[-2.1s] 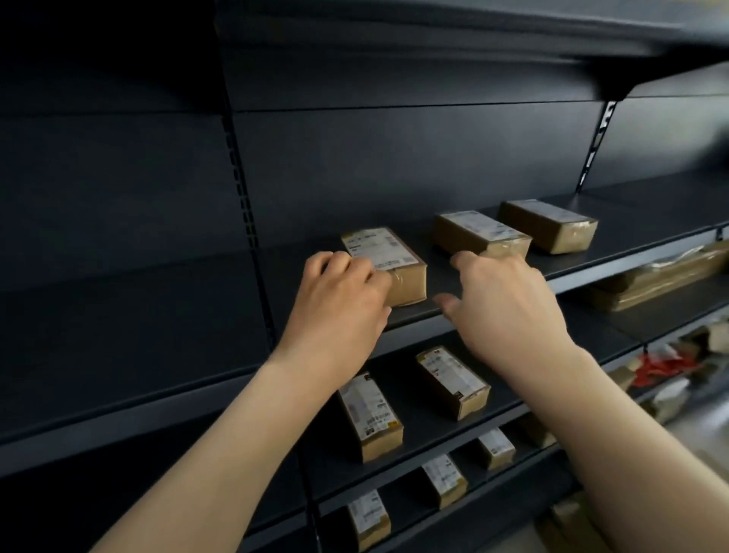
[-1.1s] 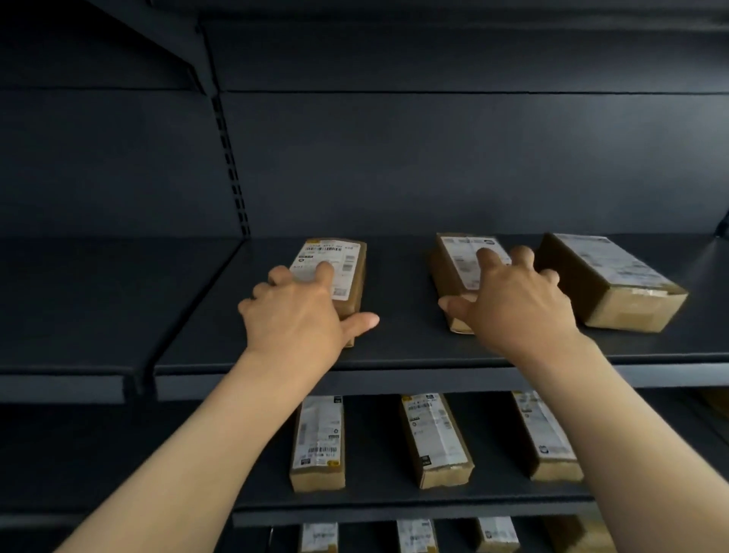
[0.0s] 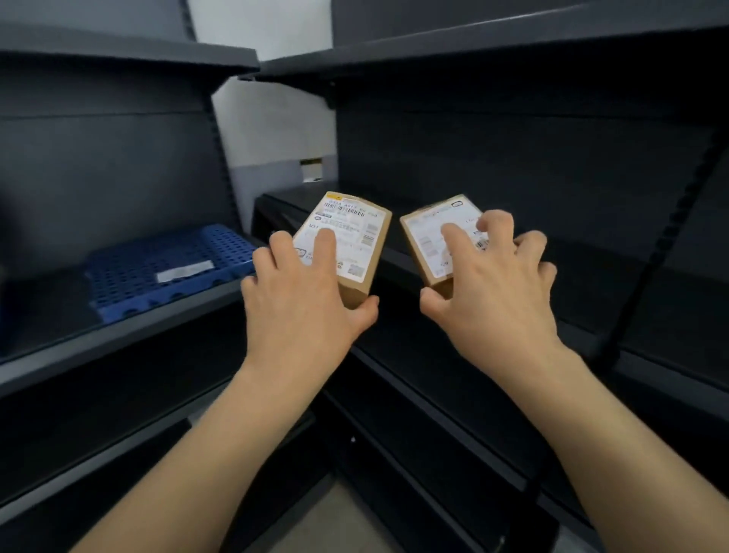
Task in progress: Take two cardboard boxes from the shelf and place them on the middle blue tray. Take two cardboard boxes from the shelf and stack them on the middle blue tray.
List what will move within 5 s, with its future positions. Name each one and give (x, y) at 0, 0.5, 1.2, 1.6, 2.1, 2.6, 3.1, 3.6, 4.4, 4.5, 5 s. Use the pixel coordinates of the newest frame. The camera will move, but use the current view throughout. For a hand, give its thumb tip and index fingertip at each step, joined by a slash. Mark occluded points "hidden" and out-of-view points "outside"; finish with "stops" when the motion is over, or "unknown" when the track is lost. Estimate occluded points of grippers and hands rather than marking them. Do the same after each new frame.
small cardboard box with white label: (342, 246) (112, 256) (68, 223) (75, 218) (94, 234) (101, 240) (106, 241) (107, 240) (118, 241) stops
small cardboard box with white label: (447, 242) (219, 232) (176, 207) (156, 204) (151, 222) (151, 229) (152, 230) (153, 230) (160, 232) stops
left hand: (381, 294)/(326, 230) (158, 288)/(81, 243) (116, 247)/(44, 213) (113, 238)/(51, 209) (128, 240)/(74, 228) (136, 249)/(86, 235) (136, 253)/(91, 234) (106, 259)/(67, 225) (120, 209)/(115, 198) (129, 205)/(128, 193) (217, 241)/(227, 227)
right hand: (421, 283)/(446, 236) (202, 271)/(213, 224) (170, 231)/(175, 200) (145, 219)/(157, 192) (135, 231)/(149, 210) (132, 237)/(146, 221) (133, 232)/(143, 225) (140, 228)/(143, 219) (171, 211)/(168, 211) (186, 211)/(188, 210) (264, 254)/(269, 244)

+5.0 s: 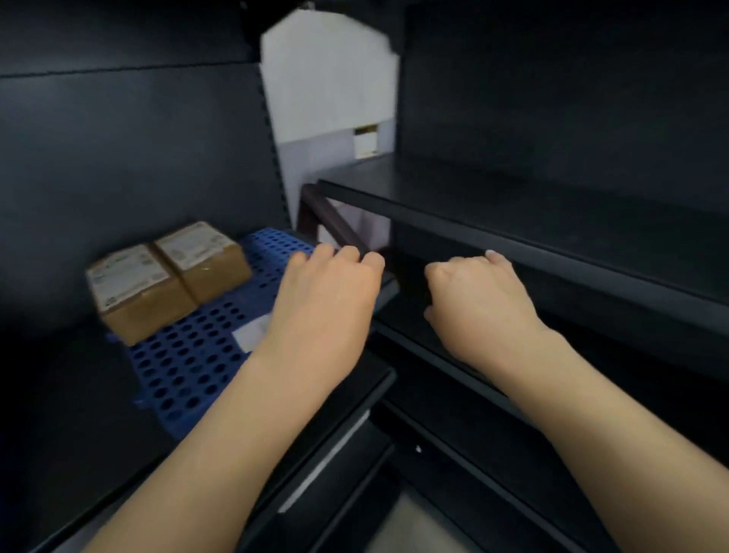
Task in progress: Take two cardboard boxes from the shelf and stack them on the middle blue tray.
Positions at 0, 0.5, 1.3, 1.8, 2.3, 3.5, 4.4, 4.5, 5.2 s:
left hand: (360, 290)/(373, 263) outside unknown
right hand: (431, 301)/(431, 282) outside unknown

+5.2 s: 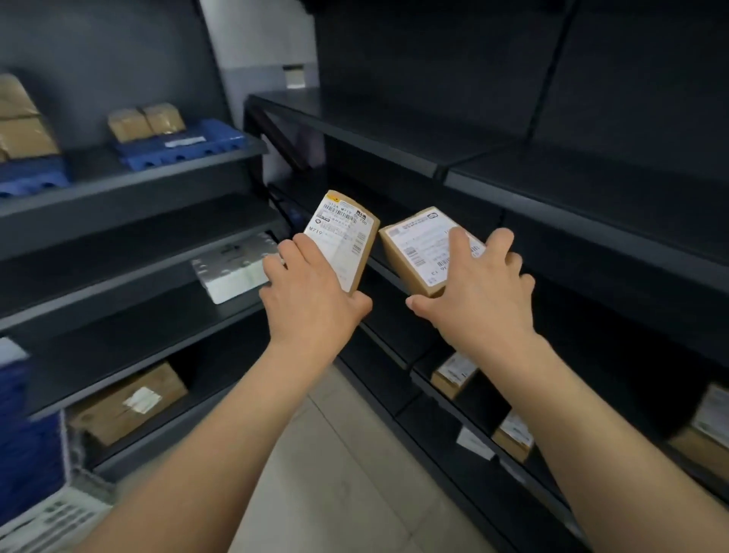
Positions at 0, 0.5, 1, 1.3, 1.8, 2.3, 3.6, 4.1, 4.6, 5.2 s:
wider cardboard box with white label: (429, 251) (259, 149) (218, 102) (206, 85) (191, 74) (191, 78) (192, 104) (191, 101) (196, 96) (196, 96)
small cardboard box with yellow-cornered label: (341, 242) (192, 170) (155, 119) (141, 99) (127, 84) (122, 79) (120, 80) (109, 85) (119, 94) (121, 94)
left hand: (358, 295)/(305, 247) (202, 196)/(141, 163) (178, 136)/(118, 106) (171, 116)/(112, 91) (150, 99)/(101, 78) (145, 92)/(100, 72) (142, 91)/(102, 76) (128, 90)/(89, 85) (130, 83)/(94, 87) (134, 95)/(94, 82)
right hand: (406, 297)/(455, 229) (246, 188)/(282, 132) (214, 133)/(235, 88) (204, 114)/(222, 77) (187, 98)/(206, 68) (184, 97)/(205, 76) (195, 124)/(189, 100) (190, 113)/(188, 93) (165, 94)/(168, 89) (157, 94)/(160, 89)

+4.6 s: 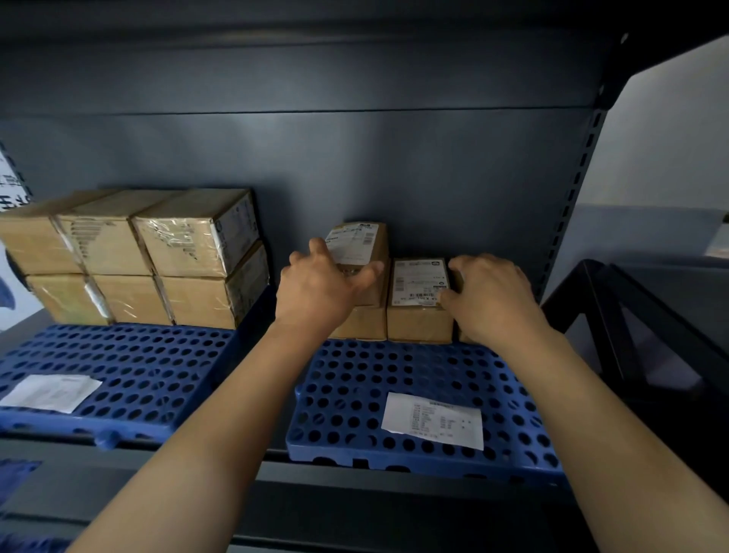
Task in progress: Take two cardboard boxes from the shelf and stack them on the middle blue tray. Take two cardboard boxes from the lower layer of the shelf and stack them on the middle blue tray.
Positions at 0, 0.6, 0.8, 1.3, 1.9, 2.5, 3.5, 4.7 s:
left hand: (379, 257)/(321, 246) (374, 281)/(324, 238) (367, 287)/(314, 238) (338, 297)/(321, 239) (328, 298)/(320, 253) (331, 290)/(327, 249) (319, 278)/(316, 237) unknown
right hand: (438, 285)/(448, 266) (420, 290)/(432, 269) (420, 290)/(431, 269) (411, 292)/(424, 273) (406, 292)/(414, 273) (406, 291)/(410, 275) (396, 295)/(399, 282) unknown

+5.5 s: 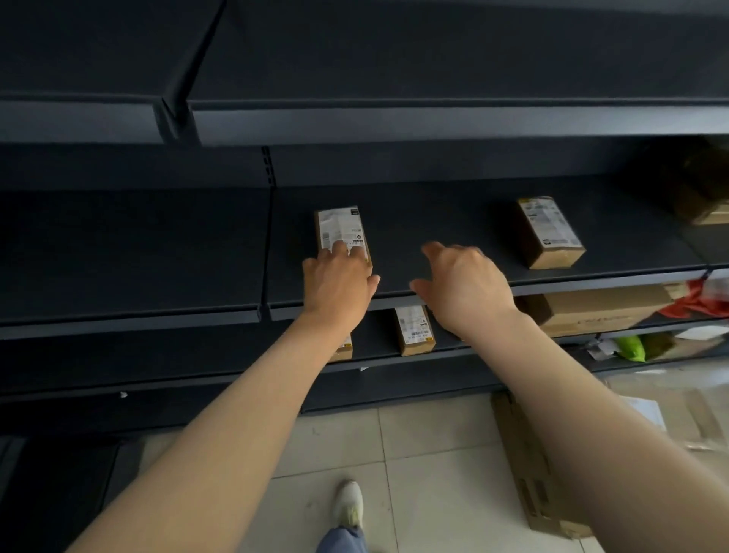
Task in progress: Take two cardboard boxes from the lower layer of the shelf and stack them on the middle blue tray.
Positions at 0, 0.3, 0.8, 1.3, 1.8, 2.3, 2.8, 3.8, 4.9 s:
small cardboard box with barcode label: (343, 239) (342, 240) (397, 226) (493, 217) (474, 230) (304, 329) hidden hidden hidden
small cardboard box with yellow-cornered label: (549, 231) (549, 231) (549, 231) (550, 226) (526, 233) (413, 287) outside hidden hidden
left hand: (376, 270)/(354, 254) (378, 263)/(329, 248) (438, 250)/(391, 226) (549, 238)/(502, 212) (537, 248)/(487, 220) (411, 365)/(300, 360) unknown
right hand: (409, 273)/(424, 246) (401, 264)/(413, 242) (467, 257)/(474, 237) (536, 242)/(561, 205) (527, 258)/(541, 221) (432, 361)/(455, 247) outside unknown

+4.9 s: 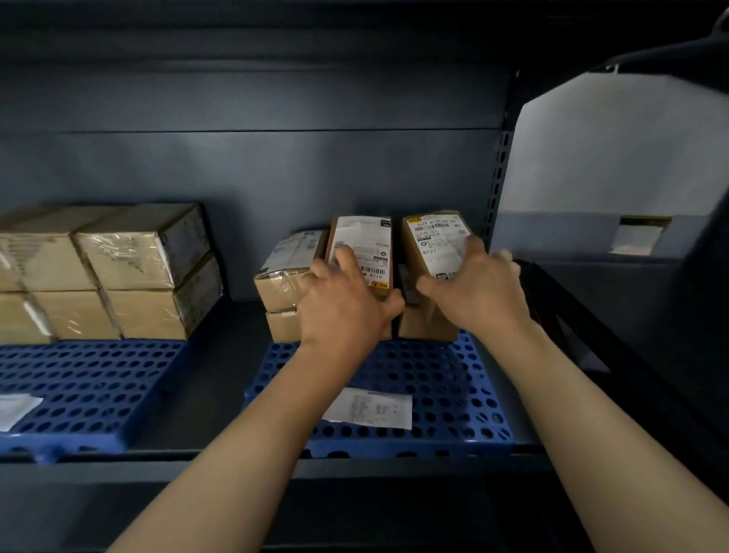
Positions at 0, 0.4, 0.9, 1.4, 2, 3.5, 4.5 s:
small cardboard box with yellow-cornered label: (440, 251) (429, 259) (426, 271) (424, 270) (424, 269) (426, 270) (420, 269)
left hand: (399, 286)/(339, 252) (400, 275)/(346, 256) (394, 286)/(355, 251) (354, 284)/(359, 249) (352, 278)/(359, 243) stops
right hand: (418, 274)/(467, 238) (410, 261)/(452, 240) (402, 246)/(442, 251) (406, 246)/(432, 252) (420, 237)/(441, 241) (425, 238)/(445, 240) (416, 233)/(436, 233)

